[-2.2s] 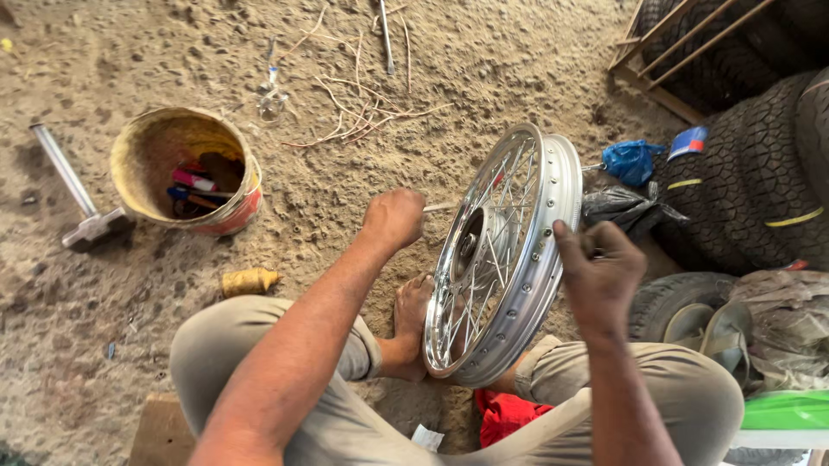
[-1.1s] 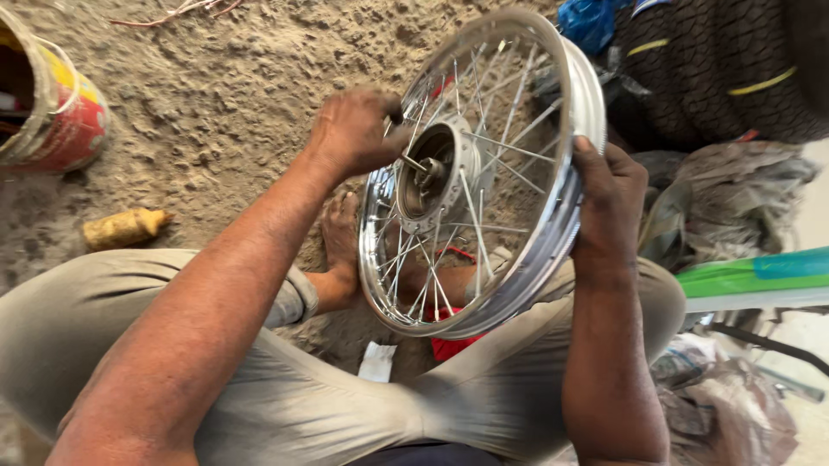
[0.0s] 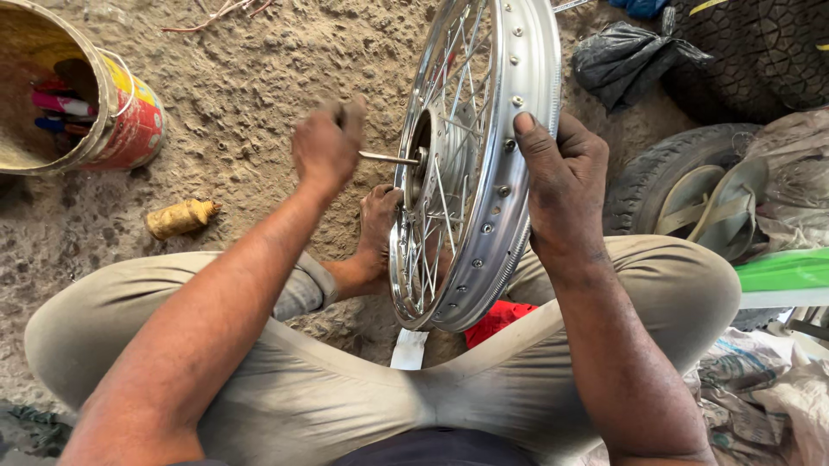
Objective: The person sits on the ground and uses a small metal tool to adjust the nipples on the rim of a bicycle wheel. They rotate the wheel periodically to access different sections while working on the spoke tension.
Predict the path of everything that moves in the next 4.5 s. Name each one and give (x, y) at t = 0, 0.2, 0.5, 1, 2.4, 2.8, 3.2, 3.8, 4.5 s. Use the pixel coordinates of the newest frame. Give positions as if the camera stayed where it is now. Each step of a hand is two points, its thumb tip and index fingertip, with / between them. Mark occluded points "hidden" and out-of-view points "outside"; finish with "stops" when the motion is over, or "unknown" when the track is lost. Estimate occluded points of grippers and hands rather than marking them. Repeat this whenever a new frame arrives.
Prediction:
chrome spoked wheel: (474, 155) (476, 154) (475, 158) (467, 160) (441, 186) (493, 161) (499, 157) (491, 183) (482, 176)
thin steel axle rod: (385, 158) (393, 157) (391, 157) (388, 158) (397, 137) (427, 134) (437, 162) (409, 184) (411, 179)
left hand: (360, 101)/(348, 134) (374, 154)/(355, 157) (370, 154)/(370, 151) (372, 157)/(374, 156) (399, 149)/(394, 143) (390, 118)/(393, 118) (409, 147)/(408, 153) (389, 182)/(370, 184) (403, 181)/(400, 169)
right hand: (525, 118)/(508, 123) (526, 117)/(508, 125) (521, 118)/(503, 123) (512, 117)/(485, 139) (533, 1)/(561, 15) (620, 32)/(635, 62) (621, 38)/(637, 70) (591, 106)/(589, 116) (566, 106)/(592, 130)

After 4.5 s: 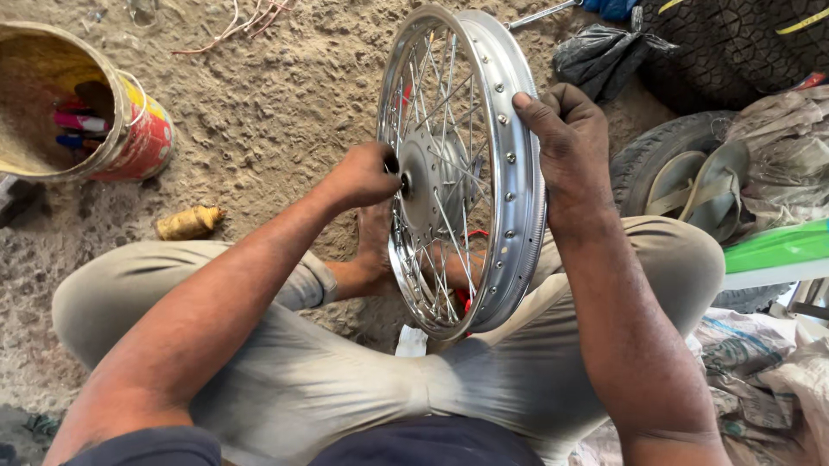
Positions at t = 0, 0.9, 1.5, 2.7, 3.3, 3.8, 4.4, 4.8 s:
chrome spoked wheel: (461, 172) (410, 172) (404, 178) (422, 170) (431, 192) (433, 197) (440, 196) (435, 203)
thin steel axle rod: (402, 181) (455, 184) (449, 189) (461, 186) hidden hidden hidden hidden
small flat metal tool: hidden (513, 190) hidden (484, 169) (485, 177) hidden hidden hidden
left hand: (394, 183)/(392, 172) (392, 179)/(399, 171) (402, 179)/(397, 167) (390, 187)/(383, 181) (386, 192)/(379, 185) (390, 193)/(377, 182) (401, 193)/(386, 183) (400, 180)/(391, 182)
right hand: (521, 102)/(545, 122) (525, 120)/(504, 120) (480, 182)/(474, 183) (469, 176)/(471, 194) (472, 177)/(473, 208) (467, 178)/(467, 205) (466, 187)/(465, 199) (465, 190)/(462, 197)

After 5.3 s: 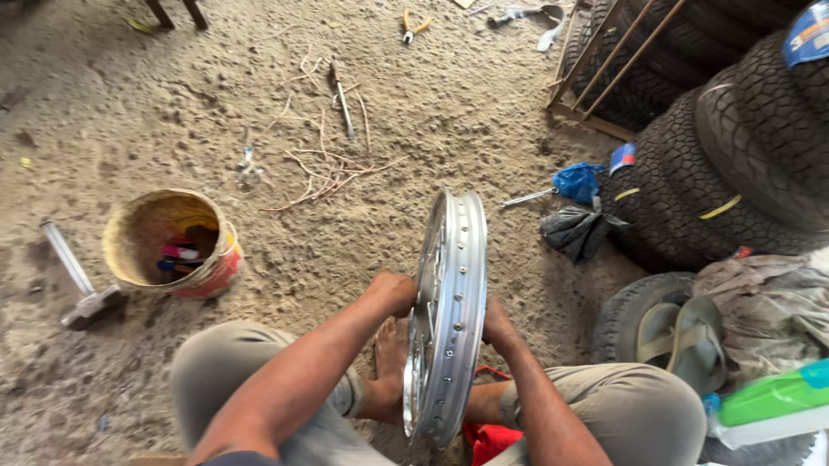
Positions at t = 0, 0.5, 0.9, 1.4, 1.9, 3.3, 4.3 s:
right hand: (465, 310)/(464, 314) (471, 303)/(467, 292) (470, 299)/(465, 295) (462, 305)/(460, 306) stops

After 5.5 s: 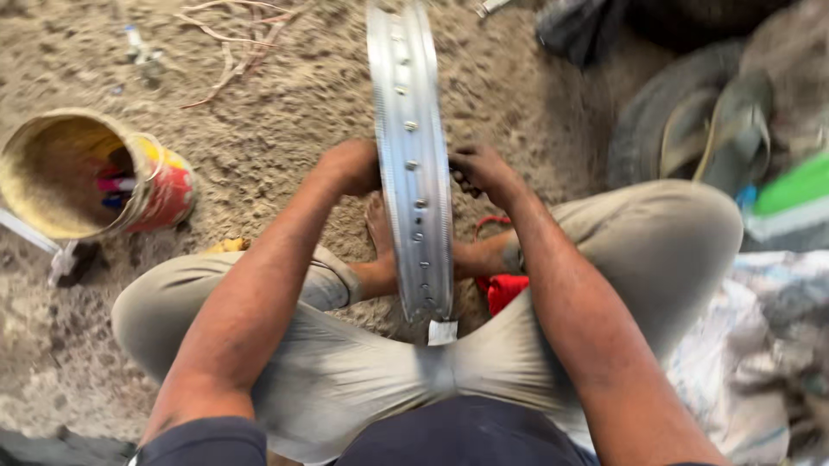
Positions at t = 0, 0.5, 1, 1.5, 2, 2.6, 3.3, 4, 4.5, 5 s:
chrome spoked wheel: (413, 162) (396, 165) (388, 172) (388, 187) (386, 182) (378, 169) (376, 165) (401, 166) (413, 165) (418, 161)
thin steel axle rod: hidden (434, 170) (430, 174) (427, 177) (421, 172) (415, 165) (420, 159) (437, 154) (378, 159) (377, 159)
left hand: (380, 181)/(380, 175) (386, 177)/(380, 173) (387, 181)/(379, 168) (373, 185)/(369, 176) (372, 176)/(364, 162) (350, 145)/(344, 152) (342, 157)/(332, 147) (353, 160)/(347, 141) (362, 182)/(364, 168) (361, 182)/(363, 173)
right hand: (449, 163)/(451, 177) (441, 157)/(446, 180) (430, 164)/(430, 185) (428, 167)/(436, 188) (425, 173)/(426, 182) (431, 153)/(430, 165) (434, 167)/(431, 169) (451, 148)/(442, 146) (445, 152)/(440, 151) (441, 156)/(435, 146)

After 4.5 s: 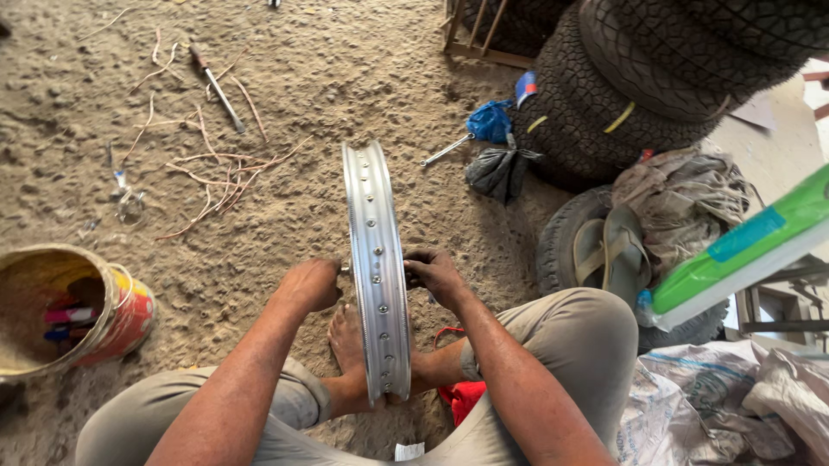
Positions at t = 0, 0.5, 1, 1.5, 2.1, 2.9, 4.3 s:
left hand: (332, 290)/(333, 278) (330, 290)/(332, 282) (332, 293)/(333, 283) (327, 290)/(334, 279) (328, 287)/(333, 281) (332, 284)/(337, 274) (343, 274)/(346, 274)
right hand: (404, 261)/(399, 261) (401, 265)/(396, 257) (409, 260)/(402, 255) (411, 249)/(411, 269) (418, 259)/(418, 259) (408, 264)/(408, 256) (405, 282)/(401, 272)

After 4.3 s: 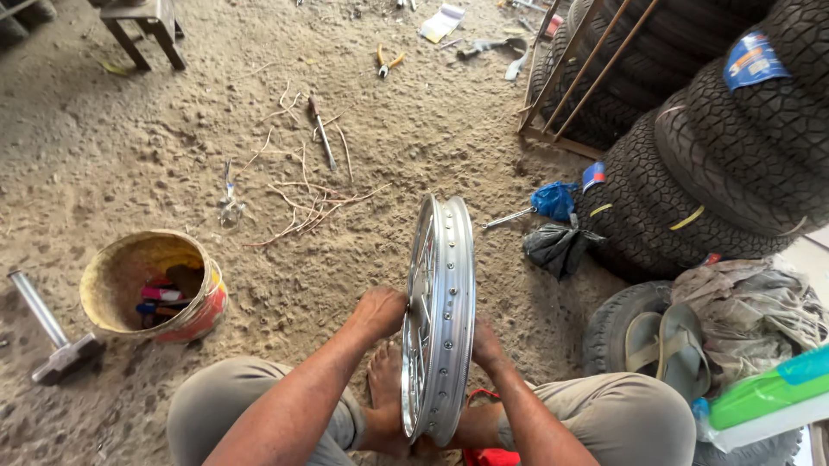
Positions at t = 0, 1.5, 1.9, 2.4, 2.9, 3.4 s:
thin steel axle rod: hidden hidden (451, 309) (436, 310) (422, 311) (409, 311)
right hand: (455, 334)/(452, 323) (459, 306)/(455, 300) (455, 296)/(456, 301) (452, 315)/(455, 301) (447, 323)/(449, 310) (453, 321)/(450, 316)

